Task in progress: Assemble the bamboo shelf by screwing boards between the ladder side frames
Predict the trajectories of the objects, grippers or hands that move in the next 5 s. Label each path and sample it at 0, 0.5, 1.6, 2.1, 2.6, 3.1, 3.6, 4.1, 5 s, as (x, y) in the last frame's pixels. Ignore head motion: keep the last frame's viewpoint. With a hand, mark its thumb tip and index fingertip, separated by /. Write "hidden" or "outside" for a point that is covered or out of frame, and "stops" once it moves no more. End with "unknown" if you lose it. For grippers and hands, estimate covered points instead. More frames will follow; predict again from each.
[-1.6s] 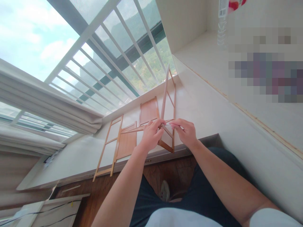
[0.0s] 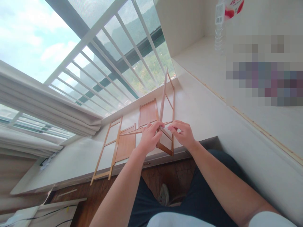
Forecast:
metal hex key: (173, 129) (174, 129) (181, 127) (173, 128) stops
right hand: (169, 128)/(167, 132) (169, 126)/(175, 135) (174, 125)/(174, 133) (170, 127)/(165, 128) stops

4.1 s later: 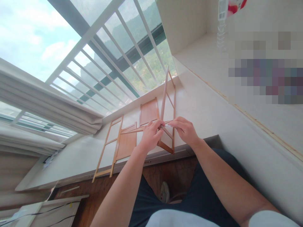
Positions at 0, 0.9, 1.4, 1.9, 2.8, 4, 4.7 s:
right hand: (173, 125)/(167, 126) (174, 125)/(167, 126) (174, 125)/(167, 126) (174, 125)/(166, 126) (173, 125)/(165, 126) (170, 125)/(174, 134) (172, 127)/(174, 132)

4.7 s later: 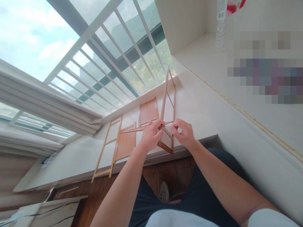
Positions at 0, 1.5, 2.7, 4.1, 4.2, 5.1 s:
metal hex key: (173, 127) (176, 129) (171, 124) (181, 147) (178, 150) (149, 147)
bamboo ladder side frame: (168, 110) (167, 111) (165, 114) (155, 114) (155, 115) (156, 116)
bamboo shelf board: (139, 130) (138, 129) (143, 130) (133, 130) (134, 130) (132, 132)
left hand: (162, 130)/(165, 128) (160, 126)/(164, 122) (159, 166)/(159, 158) (139, 134)/(146, 139) (138, 135)/(145, 140) (140, 134)/(145, 143)
right hand: (171, 127)/(174, 132) (170, 126)/(174, 134) (173, 124)/(175, 130) (179, 149)/(182, 148) (176, 153)/(180, 151) (148, 151)/(155, 154)

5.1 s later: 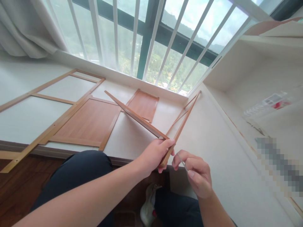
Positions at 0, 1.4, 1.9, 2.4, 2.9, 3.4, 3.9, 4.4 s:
metal hex key: (184, 164) (180, 164) (181, 157) (180, 152) stops
left hand: (175, 139)/(174, 154) (176, 154)/(173, 165) (177, 154)/(175, 165) (177, 152)/(174, 164) (177, 149)/(170, 160) stops
right hand: (187, 171)/(190, 179) (187, 169)/(189, 176) (186, 155)/(186, 164) (185, 152)/(182, 154) (182, 152)/(183, 155) (181, 154)/(183, 156) (180, 156)/(183, 158) (181, 155)/(184, 158)

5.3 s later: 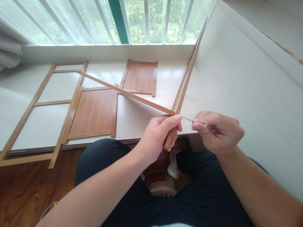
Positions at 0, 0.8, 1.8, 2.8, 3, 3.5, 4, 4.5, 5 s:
metal hex key: (193, 120) (191, 120) (191, 113) (186, 120) (187, 123) (187, 121) (187, 121) (190, 117) (188, 117)
bamboo ladder side frame: (187, 79) (186, 81) (185, 82) (186, 82) (186, 81) (187, 81) (187, 81) (185, 90) (183, 108)
bamboo shelf board: (126, 93) (127, 94) (125, 95) (125, 94) (125, 95) (125, 94) (126, 94) (131, 100) (142, 109)
left hand: (181, 115)/(180, 132) (172, 105)/(179, 131) (172, 106)/(179, 131) (173, 108)/(180, 130) (174, 109)/(180, 130) (177, 109)/(180, 131) (178, 110)/(181, 131) (180, 107)/(182, 131) (181, 109)/(183, 135)
right hand: (191, 127)/(194, 128) (196, 118)/(199, 129) (192, 124)/(194, 122) (187, 126)/(189, 128) (186, 126)/(186, 128) (187, 126)/(188, 129) (187, 125)/(186, 127) (192, 121)/(188, 119) (192, 122)/(181, 116)

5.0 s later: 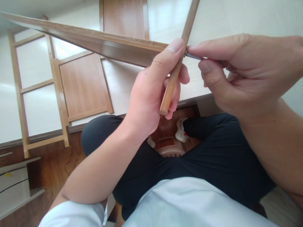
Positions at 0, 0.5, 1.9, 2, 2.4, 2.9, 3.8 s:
metal hex key: (198, 57) (198, 57) (202, 65) (205, 63) (212, 60) stops
bamboo ladder side frame: (189, 25) (197, 11) (199, 14) (198, 14) (199, 13) (198, 15) (197, 21)
bamboo shelf board: (102, 44) (108, 40) (113, 40) (112, 39) (112, 39) (112, 40) (116, 43)
left hand: (184, 31)/(189, 90) (181, 35)/(187, 87) (178, 37)/(185, 86) (181, 36)/(185, 86) (181, 37)/(187, 87) (185, 32)/(187, 87) (181, 38)/(187, 89)
right hand: (206, 66)/(185, 57) (206, 61)/(191, 56) (191, 64)/(191, 76) (195, 60)/(189, 75) (204, 56)/(190, 65) (196, 59)/(181, 67) (199, 62)/(184, 68)

